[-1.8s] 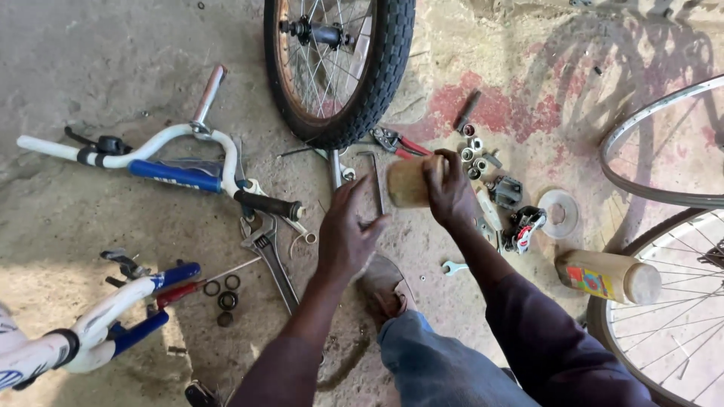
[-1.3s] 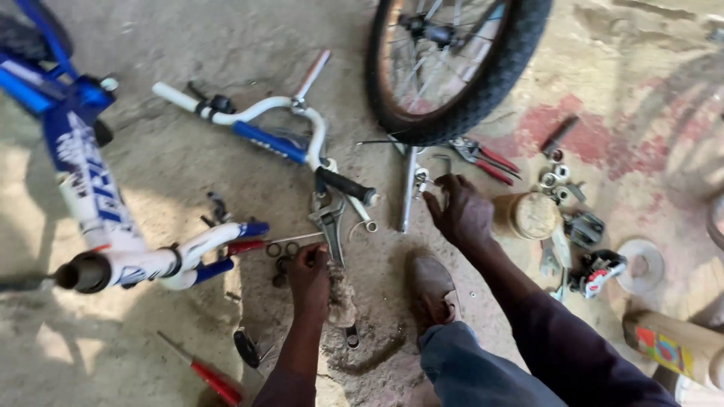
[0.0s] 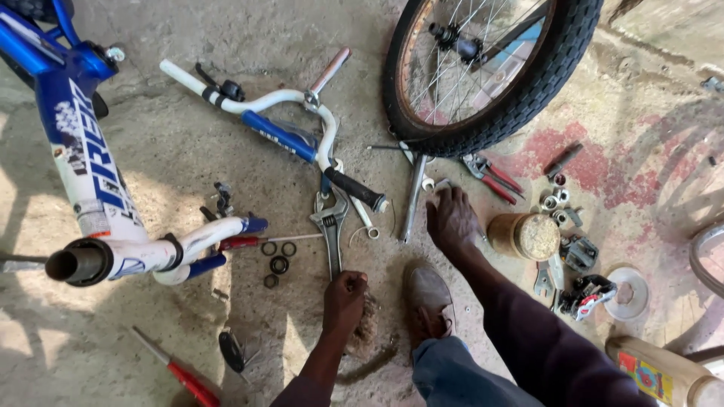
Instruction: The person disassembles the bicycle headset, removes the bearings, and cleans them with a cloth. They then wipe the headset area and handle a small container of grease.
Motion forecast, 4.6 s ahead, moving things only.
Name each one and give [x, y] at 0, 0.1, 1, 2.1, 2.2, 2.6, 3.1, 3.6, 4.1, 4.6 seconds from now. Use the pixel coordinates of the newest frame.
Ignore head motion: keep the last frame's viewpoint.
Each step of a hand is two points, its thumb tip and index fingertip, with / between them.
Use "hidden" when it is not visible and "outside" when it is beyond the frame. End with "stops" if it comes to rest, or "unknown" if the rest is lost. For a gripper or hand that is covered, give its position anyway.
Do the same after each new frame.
stained white cloth: [364, 322] [363, 324] [363, 320] hidden hidden hidden hidden hidden [336, 320] [286, 338]
steel claw hammer: [415, 190] [415, 190] [415, 190] [388, 199] [410, 198] [438, 208] [445, 217] stops
silver combination wrench: [416, 167] [416, 167] [416, 167] [416, 167] [416, 167] [416, 167] [390, 158] [353, 195] [351, 233] [351, 233]
small metal clamp piece: [442, 185] [444, 190] [454, 224] stops
left hand: [362, 275]/[365, 280] [364, 274]/[365, 279] [361, 270]/[364, 274] [333, 282]/[318, 280] [333, 282]/[318, 279] [333, 279]/[319, 277] [332, 280]/[316, 279] [330, 281]/[318, 283] [314, 275]/[309, 285] [193, 312]/[221, 297]
right hand: [427, 204]/[439, 196] [434, 186]/[434, 174] [461, 210]/[462, 201] [394, 237]/[405, 230] [402, 236]/[420, 230] [415, 219]/[441, 199] [395, 186]/[406, 172] [355, 229]/[357, 223] [331, 275]/[330, 259] [240, 321]/[222, 283]

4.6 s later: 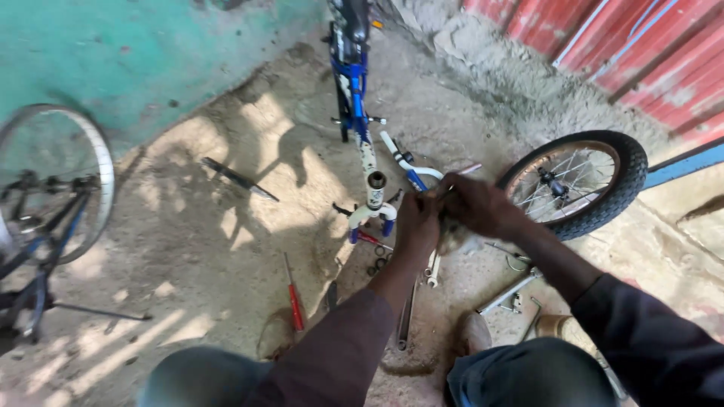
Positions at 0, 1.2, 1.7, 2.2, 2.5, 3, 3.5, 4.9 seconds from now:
stained white cloth: [455, 230] [584, 69] [409, 265] [397, 228] [437, 250] [434, 224] [440, 226] [431, 187]
headset bearing ring: hidden hidden hidden hidden hidden [390, 175] [387, 173] [382, 142]
left hand: [430, 192]/[429, 201] [377, 123]/[373, 122] [395, 215]/[410, 217] [384, 196]/[371, 169] [397, 192]/[384, 167] [397, 183]/[387, 171] [397, 179]/[387, 166] [387, 145]/[384, 146]
right hand: [446, 207]/[442, 190] [504, 140]/[509, 124] [429, 179]/[436, 176] [410, 211]/[409, 198] [436, 210]/[428, 204] [439, 198]/[444, 189] [448, 201]/[453, 191] [452, 148]/[454, 137]

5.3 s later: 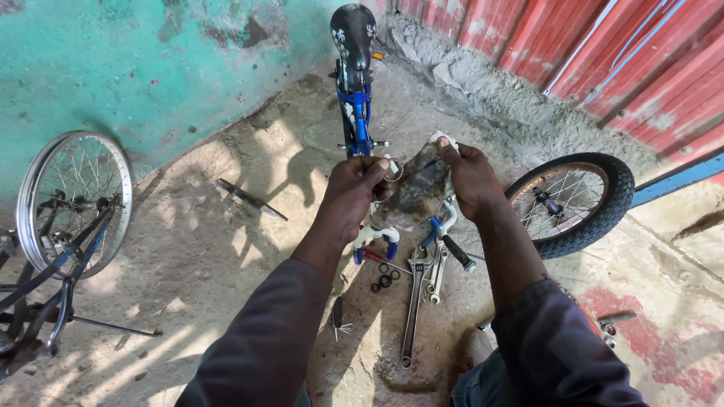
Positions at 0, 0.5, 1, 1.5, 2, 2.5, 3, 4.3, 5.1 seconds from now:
stained white cloth: [414, 187] [393, 194] [395, 189] [394, 197] [400, 198] [407, 193] [410, 189] [402, 189] [430, 179]
headset bearing ring: [391, 170] [384, 163] [382, 162] hidden hidden hidden [425, 140] hidden [452, 142]
left hand: [385, 163]/[386, 169] [375, 155]/[377, 166] [378, 152]/[379, 161] [387, 171]/[388, 173] [387, 167]/[386, 172] [397, 167]/[392, 169] [398, 169]/[396, 168] [392, 163]/[391, 166] [393, 180]/[392, 181]
right hand: [431, 137]/[426, 147] [401, 170]/[392, 159] [407, 158]/[399, 157] [407, 153]/[400, 180] [415, 157]/[402, 176] [413, 152]/[405, 168] [424, 155]/[419, 148] [411, 152]/[400, 179] [463, 127]/[463, 140]

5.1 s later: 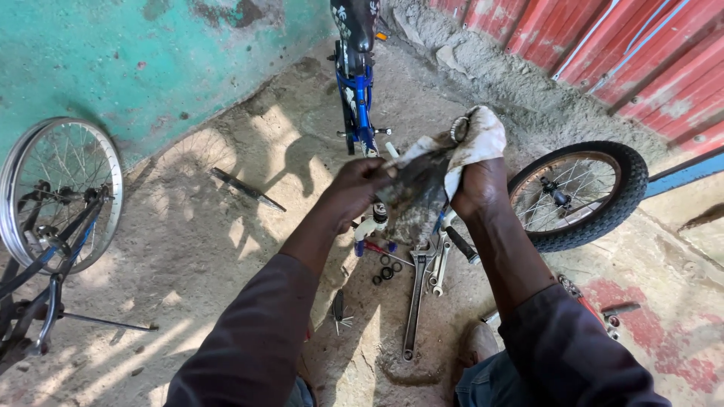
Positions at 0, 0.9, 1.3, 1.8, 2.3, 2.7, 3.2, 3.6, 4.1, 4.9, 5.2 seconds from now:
stained white cloth: [436, 170] [402, 190] [406, 188] [403, 183] [397, 167] [361, 156] [386, 176] [395, 180] [387, 191] stops
headset bearing ring: [460, 129] hidden hidden [400, 147] [347, 117] [321, 116] [348, 128] [385, 147] [388, 150] [344, 141] [341, 139]
left hand: [396, 170]/[394, 170] [394, 149]/[390, 156] [400, 164]/[393, 163] [387, 144]/[384, 151] [340, 117]/[336, 137] [312, 119]/[316, 135] [348, 119]/[337, 127] [379, 145]/[377, 150] [377, 148]/[376, 159] [342, 141]/[340, 128] [337, 136]/[340, 129]
right hand: [473, 113]/[473, 127] [410, 165]/[405, 151] [419, 169]/[408, 162] [413, 159]/[406, 140] [419, 152]/[401, 150] [380, 187]/[386, 174] [442, 134]/[443, 155] [434, 141]/[418, 134] [405, 167]/[414, 110] [469, 118]/[459, 121] [465, 126]/[457, 125]

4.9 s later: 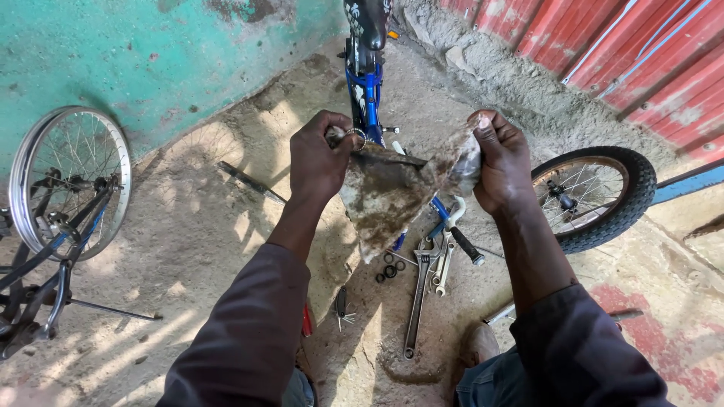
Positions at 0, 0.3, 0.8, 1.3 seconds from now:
stained white cloth: [398, 187] [399, 187] [413, 199] [419, 174]
headset bearing ring: [353, 139] [350, 136] [397, 163] [391, 156]
left hand: [351, 139]/[349, 126] [346, 133]/[350, 126] [398, 166]/[404, 149] [389, 152]/[392, 148]
right hand: [479, 118]/[468, 121] [474, 127]/[466, 125] [432, 154]/[438, 171] [434, 135]/[417, 148]

